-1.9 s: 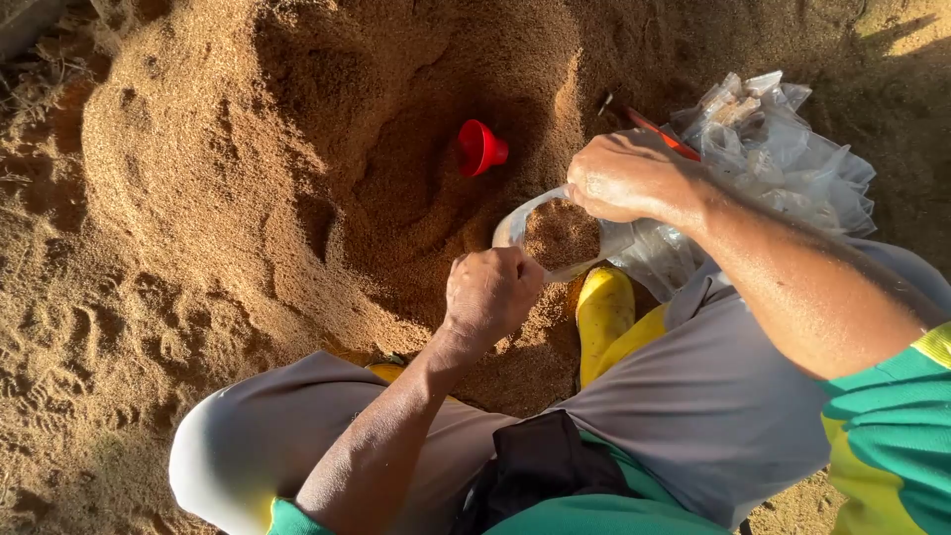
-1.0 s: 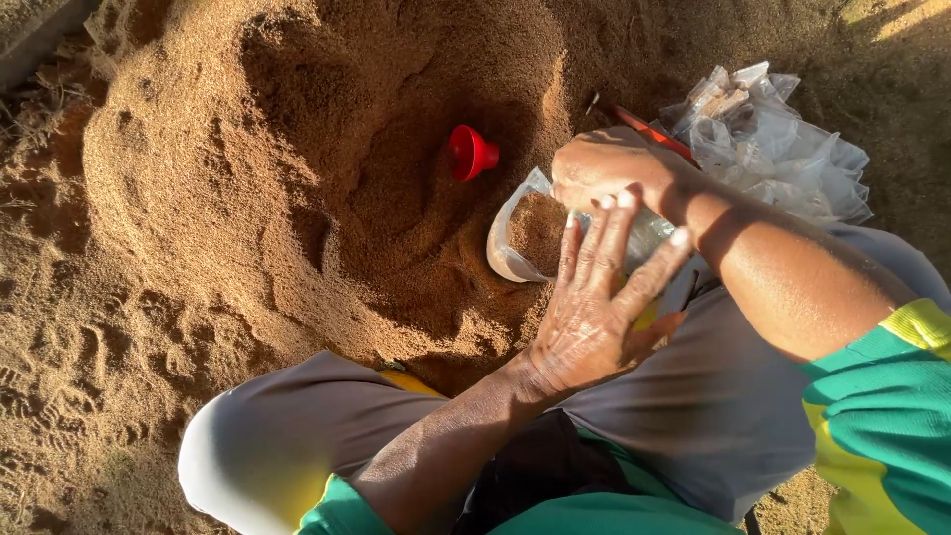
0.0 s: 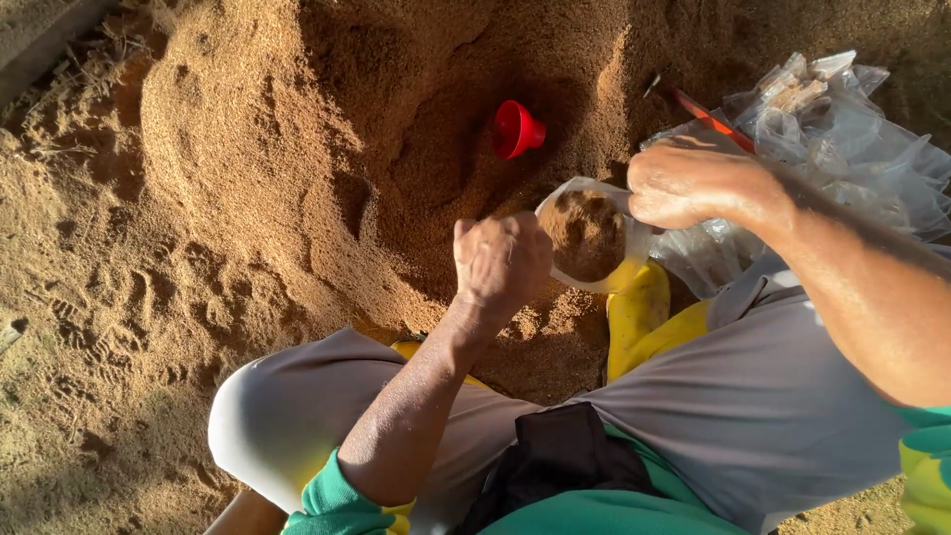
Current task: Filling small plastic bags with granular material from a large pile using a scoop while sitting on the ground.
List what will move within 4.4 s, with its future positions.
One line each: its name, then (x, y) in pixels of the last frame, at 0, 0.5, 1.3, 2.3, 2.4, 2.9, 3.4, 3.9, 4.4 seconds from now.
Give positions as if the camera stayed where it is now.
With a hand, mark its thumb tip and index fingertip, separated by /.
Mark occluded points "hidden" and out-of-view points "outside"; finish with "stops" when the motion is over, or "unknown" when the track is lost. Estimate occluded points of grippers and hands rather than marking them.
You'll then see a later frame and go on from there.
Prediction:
clear plastic bag of granular material: (588, 235) (573, 235) (593, 232) (549, 238) (543, 240) (564, 203) (582, 231) (572, 235) (553, 225)
left hand: (537, 229)/(525, 243) (544, 236)/(525, 216) (532, 202)/(531, 220) (508, 210)/(508, 225) (510, 207)/(509, 221) (519, 207)/(517, 218) (524, 209)/(522, 230) (512, 192)/(511, 218) (528, 183)/(519, 190)
right hand: (659, 206)/(685, 212) (608, 242)/(610, 251) (626, 181)/(628, 152) (587, 233)/(603, 240) (583, 235)/(557, 212) (573, 235)/(570, 237) (650, 136)/(661, 148) (663, 219)/(682, 233) (598, 233)/(605, 235)

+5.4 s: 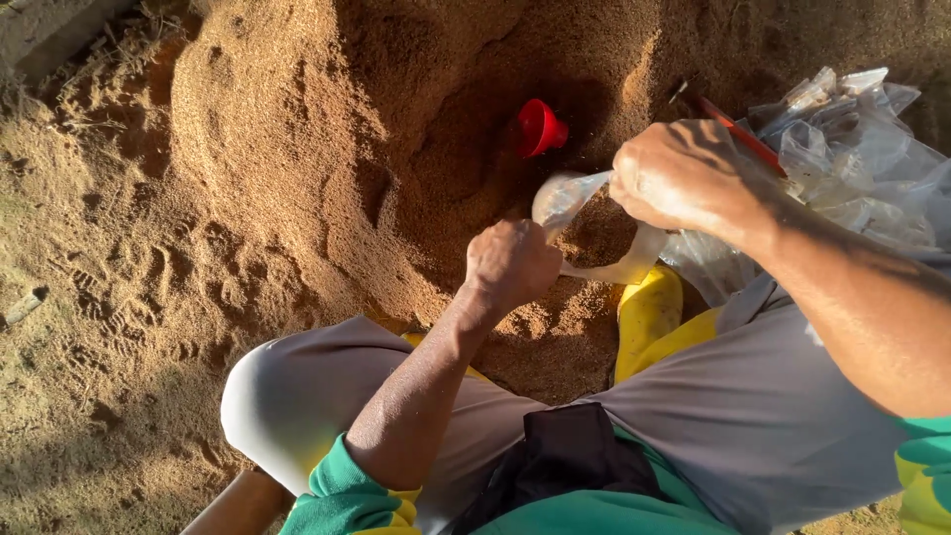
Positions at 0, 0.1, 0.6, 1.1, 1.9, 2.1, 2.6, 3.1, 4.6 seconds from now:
clear plastic bag of granular material: (594, 227) (590, 229) (576, 219) (582, 216) (584, 223) (589, 220) (581, 225) (588, 220) (589, 197)
left hand: (545, 243)/(525, 262) (538, 234)/(521, 246) (548, 169)/(541, 173) (559, 171)/(542, 168) (527, 195)/(525, 216) (539, 190)/(535, 208) (550, 197)/(543, 203) (553, 214)/(546, 204) (554, 215)/(538, 232)
right hand: (628, 178)/(661, 198) (639, 195)/(665, 205) (619, 203)/(636, 217) (621, 202)/(622, 205) (691, 183)/(724, 211) (642, 200)/(667, 212) (631, 234)/(600, 232) (629, 226)/(624, 229) (635, 223)/(614, 218)

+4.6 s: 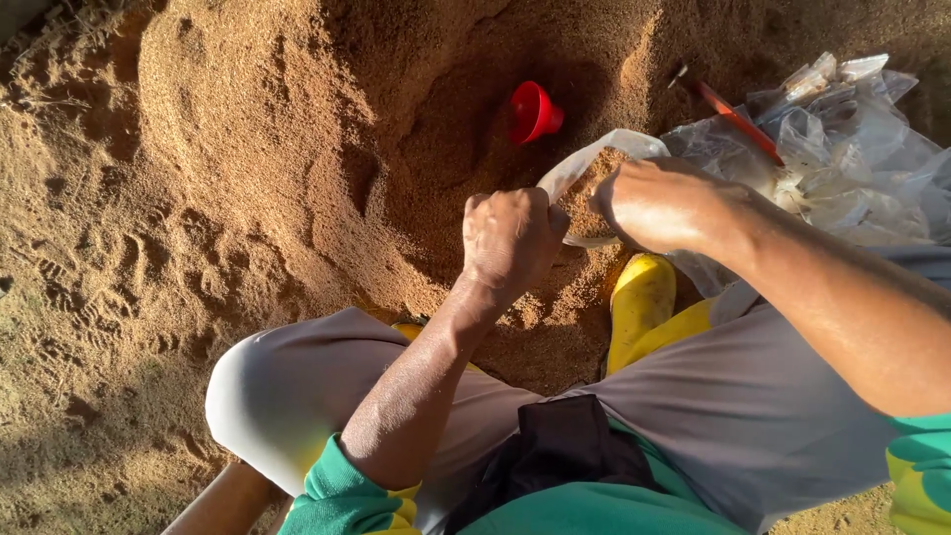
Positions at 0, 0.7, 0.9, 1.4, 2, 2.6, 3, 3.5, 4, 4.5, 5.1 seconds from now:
clear plastic bag of granular material: (590, 190) (597, 194) (589, 193) (592, 192) (593, 205) (602, 208) (607, 197) (614, 221) (611, 232) (606, 250) (566, 232)
red funnel scoop: (535, 113) (535, 113) (535, 113) (535, 113) (535, 113) (535, 113) (535, 113) (535, 113) (535, 113) (535, 113) (519, 134)
left hand: (554, 208)/(537, 225) (568, 215)/(541, 202) (554, 205)/(540, 207) (548, 202)/(538, 210) (557, 199)/(547, 207) (558, 198)/(553, 213) (559, 204)/(550, 214) (556, 197)/(555, 212) (568, 237)/(564, 247) (554, 247)/(554, 254) (540, 268)/(545, 270)
right hand: (636, 217)/(614, 212) (597, 217)/(576, 215) (623, 214)/(607, 220) (604, 238)/(606, 242) (627, 210)/(597, 206) (648, 224)/(648, 230) (629, 245)/(606, 248) (687, 172)/(693, 167) (666, 182)/(677, 194) (590, 173)/(614, 184) (529, 126)/(554, 101)

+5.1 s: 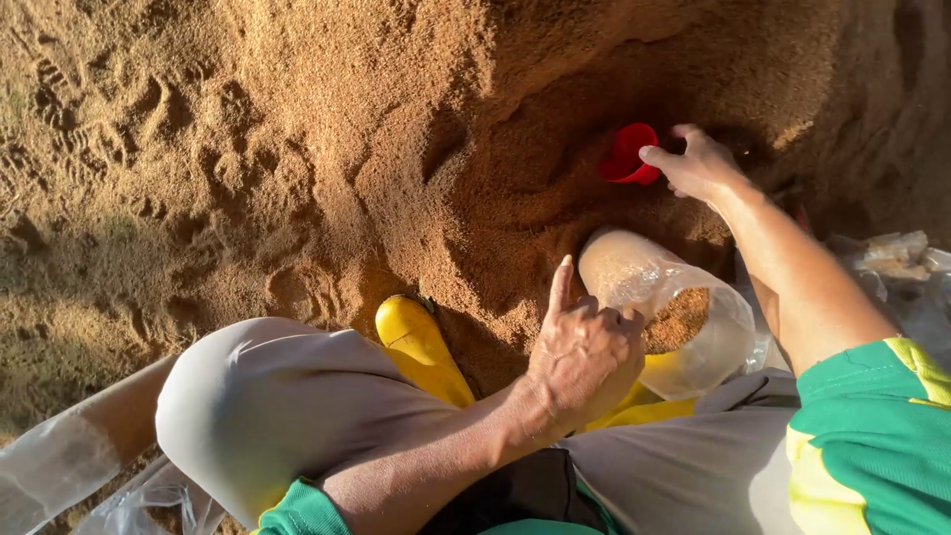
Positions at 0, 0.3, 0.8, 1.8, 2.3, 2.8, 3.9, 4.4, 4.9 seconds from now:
clear plastic bag of granular material: (669, 309) (664, 294) (660, 286) (705, 324) (691, 318) (689, 330) (710, 304) (709, 304) (700, 315)
red funnel scoop: (630, 155) (589, 155) (537, 188) (842, 317) (768, 306) (782, 326) hidden (863, 339) (863, 339)
left hand: (625, 332)/(623, 330) (637, 314)/(633, 312) (638, 312)/(629, 319) (647, 267)/(638, 293) (657, 261)/(639, 281) (666, 279)/(645, 291) (692, 240)/(670, 256) (676, 264)/(656, 271) (690, 277)/(662, 284)
right hand: (646, 153)/(680, 137) (587, 162)/(602, 157) (528, 186)/(531, 184) (852, 270)/(835, 208) (736, 299)/(807, 242) (736, 321)/(813, 283) (790, 289)/(789, 336) (801, 304)/(798, 318) (691, 309)/(684, 317)

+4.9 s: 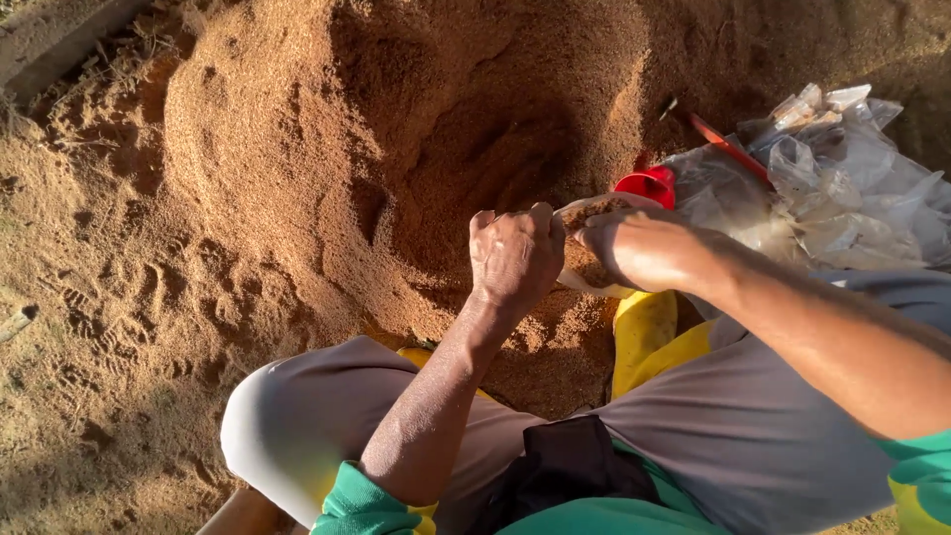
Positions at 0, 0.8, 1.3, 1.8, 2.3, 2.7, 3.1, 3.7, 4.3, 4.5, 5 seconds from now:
clear plastic bag of granular material: (587, 244) (589, 251) (602, 227) (599, 239) (589, 238) (586, 234) (580, 241) (596, 241) (576, 260) (578, 256) (590, 258)
left hand: (557, 219)/(547, 237) (555, 214)/(547, 229) (568, 215)/(554, 228) (571, 253)/(539, 286) (543, 208)/(538, 215) (559, 213)/(552, 223) (551, 207)/(547, 225) (558, 253)/(552, 280) (551, 221)/(550, 220) (555, 226)/(553, 225) (563, 221)/(554, 233)
right hand: (604, 248)/(607, 258) (619, 234)/(609, 240) (603, 239)/(584, 245) (635, 196)/(647, 186) (626, 220)/(648, 235) (588, 250)/(582, 248) (603, 240)/(598, 253) (631, 193)/(654, 212) (612, 240)/(611, 249) (602, 244)/(595, 246) (621, 234)/(626, 250)

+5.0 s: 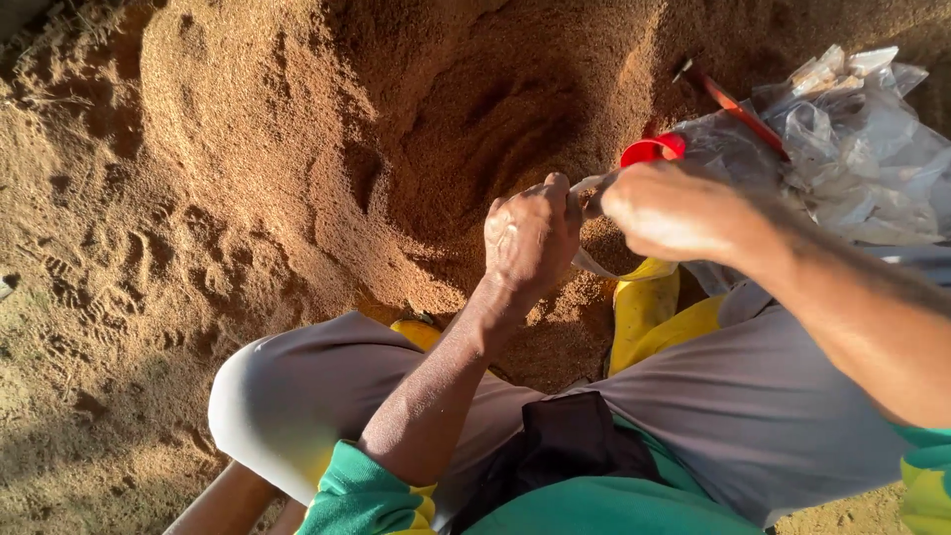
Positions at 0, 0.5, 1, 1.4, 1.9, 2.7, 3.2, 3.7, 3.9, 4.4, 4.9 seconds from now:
clear plastic bag of granular material: (597, 235) (611, 228) (608, 240) (601, 216) (606, 236) (592, 220) (578, 220) (580, 197) (580, 187) (569, 187) (577, 184)
left hand: (570, 194)/(560, 207) (563, 225)/(550, 255) (561, 188)/(552, 193) (579, 191)/(572, 190) (567, 178)/(561, 197) (541, 180)/(534, 192) (552, 180)/(552, 174) (554, 185)/(536, 180) (560, 203)/(533, 197) (526, 174)/(527, 193) (539, 171)/(536, 188)
right hand: (630, 210)/(635, 227) (667, 168)/(695, 188) (644, 203)/(671, 219) (600, 219)/(588, 214) (638, 185)/(615, 140) (654, 197)/(670, 204) (627, 221)/(597, 199) (566, 194)/(567, 209) (589, 216)/(575, 181) (566, 211)/(543, 196) (595, 201)/(591, 208)

